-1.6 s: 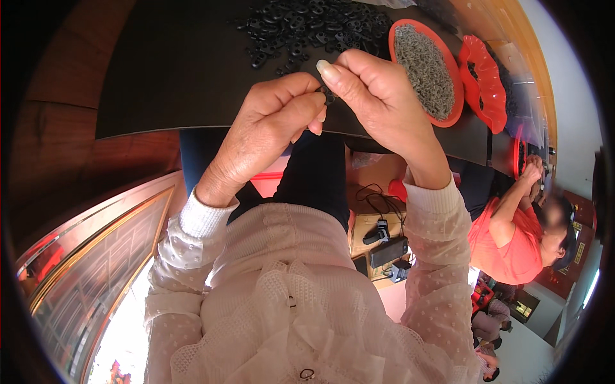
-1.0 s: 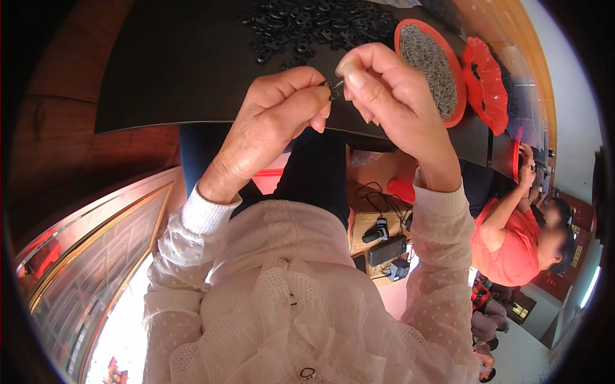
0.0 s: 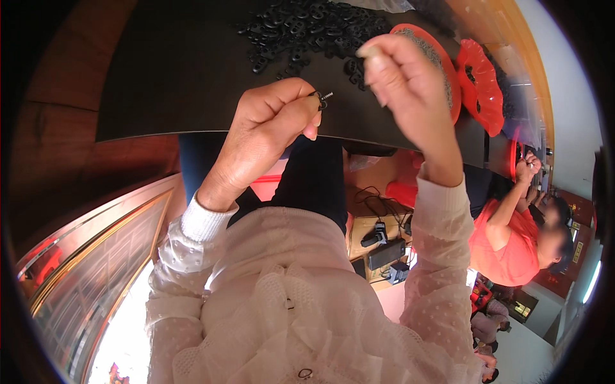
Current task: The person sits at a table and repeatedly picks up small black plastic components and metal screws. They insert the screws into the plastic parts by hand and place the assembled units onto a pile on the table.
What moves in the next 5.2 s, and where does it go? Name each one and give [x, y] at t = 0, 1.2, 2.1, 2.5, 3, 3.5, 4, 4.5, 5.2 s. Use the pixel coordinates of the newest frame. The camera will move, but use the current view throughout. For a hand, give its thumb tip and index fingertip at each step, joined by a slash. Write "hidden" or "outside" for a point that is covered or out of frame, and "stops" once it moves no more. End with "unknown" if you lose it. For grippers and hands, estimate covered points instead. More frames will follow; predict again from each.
small black plastic ring insert: [318, 101] [322, 107] [320, 105] [324, 119] [326, 120] [316, 104] [319, 101] [320, 99] [318, 107]
small metal spring: [328, 96] [332, 104] [328, 100] [333, 115] [336, 117] [325, 98] [327, 95] hidden hidden
black oval plastic housing: hidden hidden [341, 90] [337, 86] [334, 81] [330, 77] [335, 86] [327, 96] [324, 100]
left hand: [313, 101]/[318, 119] [314, 107]/[316, 127] [311, 107]/[314, 125] [313, 117]/[317, 134] [315, 119]/[320, 136] [303, 105]/[311, 121] [309, 100]/[315, 115] [310, 99]/[314, 119] [303, 107]/[311, 127]
right hand: [370, 58]/[365, 58] [345, 71]/[353, 65] [341, 74]/[344, 97] [315, 93]/[306, 93] [311, 82]/[305, 91] [334, 71]/[332, 83] [342, 81]/[339, 97] [332, 94]/[335, 106] [331, 93]/[336, 109]

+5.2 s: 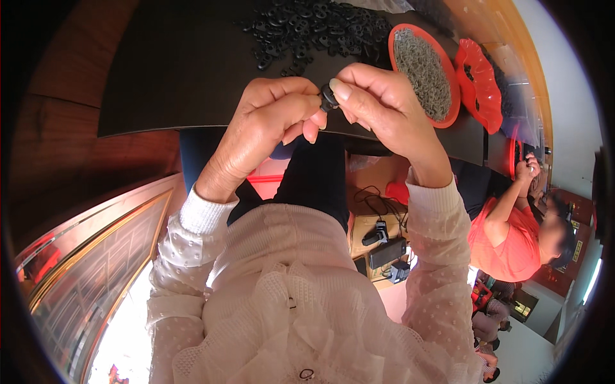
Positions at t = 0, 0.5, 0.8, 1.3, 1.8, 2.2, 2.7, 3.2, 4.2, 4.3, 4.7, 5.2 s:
black oval plastic housing: [330, 95] [328, 97] [310, 95] [304, 91] [323, 105] [328, 106] [330, 107] [326, 113] stops
left hand: [309, 102]/[316, 121] [315, 102]/[321, 119] [294, 91]/[308, 107] [289, 86]/[301, 91] [310, 88]/[317, 107] [314, 95]/[318, 113] [318, 98]/[322, 115] [311, 113]/[302, 124] [316, 103]/[306, 124] [316, 106]/[309, 126] [311, 107]/[311, 125] [310, 105]/[305, 126]
right hand: [336, 88]/[340, 104] [333, 91]/[349, 107] [319, 89]/[334, 100] [300, 111]/[336, 96] [316, 123]/[342, 102] [317, 126]/[342, 104] [315, 128]/[344, 105] [309, 132]/[345, 116] [314, 129]/[343, 113] [318, 129]/[341, 114] [319, 144]/[339, 112] [330, 130]/[337, 112]

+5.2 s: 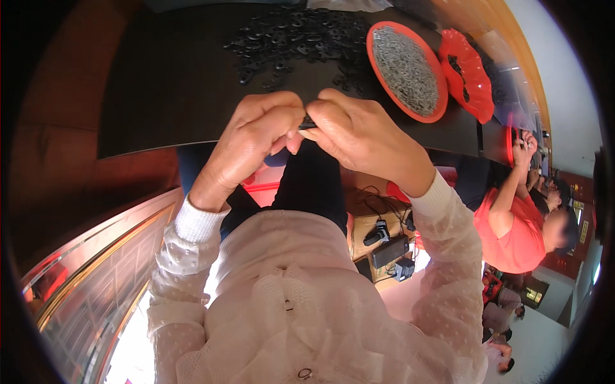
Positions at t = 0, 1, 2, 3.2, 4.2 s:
left hand: [290, 115]/[287, 136] [298, 103]/[297, 130] [293, 111]/[292, 135] [307, 117]/[300, 143] [309, 122]/[293, 145]
right hand: [314, 136]/[317, 118] [315, 120]/[327, 122] [301, 130]/[321, 117] [346, 45]/[343, 34] [319, 77]/[323, 71]

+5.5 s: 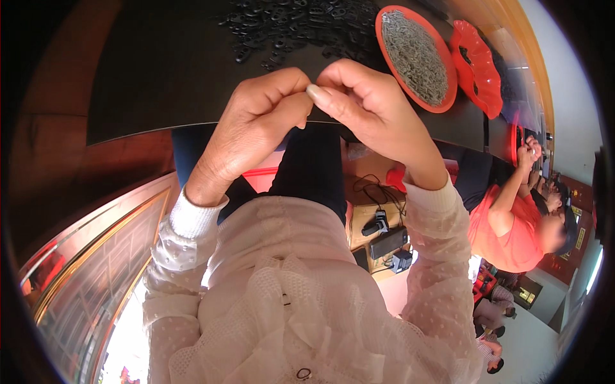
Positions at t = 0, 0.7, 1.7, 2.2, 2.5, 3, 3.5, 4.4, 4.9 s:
left hand: [305, 99]/[299, 116] [304, 99]/[305, 111] stops
right hand: [313, 95]/[323, 96] [408, 50]/[407, 49] [421, 63]/[427, 63] [422, 64]/[424, 61] [430, 62]/[431, 63] [426, 62]/[430, 62] [425, 66]/[431, 68] [425, 61]/[430, 64] [408, 55]/[414, 51]

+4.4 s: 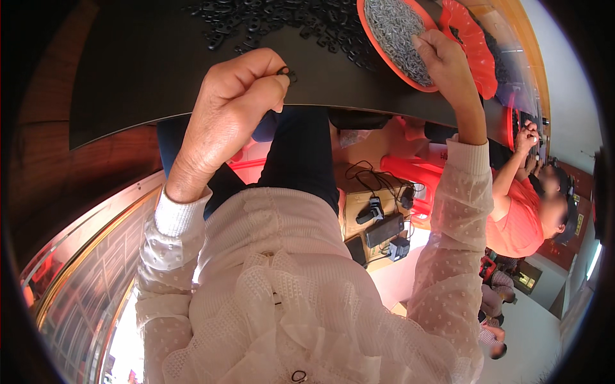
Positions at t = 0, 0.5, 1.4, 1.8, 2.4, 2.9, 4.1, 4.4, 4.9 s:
right hand: [413, 40]/[419, 43] [395, 34]/[402, 30] [390, 25]/[394, 19] [405, 25]/[413, 34] [411, 24]/[412, 29] [384, 23]/[382, 27] [407, 52]/[412, 50] [411, 50]/[416, 52] [401, 42]/[408, 44]

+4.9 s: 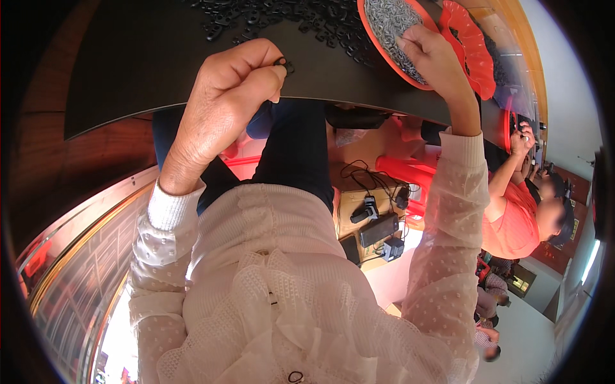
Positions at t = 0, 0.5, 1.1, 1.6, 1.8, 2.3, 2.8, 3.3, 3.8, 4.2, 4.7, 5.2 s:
small black plastic ring insert: [285, 65] [287, 63] [287, 64] [286, 64] [286, 64] [288, 63] [286, 55] [279, 47] [278, 49] [284, 45] [288, 64] [290, 71]
small metal spring: hidden hidden hidden hidden hidden hidden [303, 42] [283, 40] [286, 42] [288, 43] [299, 64] [301, 67]
right hand: [400, 40]/[407, 42] [399, 33]/[407, 35] [403, 35]/[408, 35] [416, 29]/[414, 32] [411, 29]/[405, 28] [421, 26]/[424, 28] [306, 32]/[307, 42] [287, 30]/[290, 44] [284, 37]/[286, 47] [291, 40]/[296, 42] [326, 17]/[317, 23] [310, 4]/outside

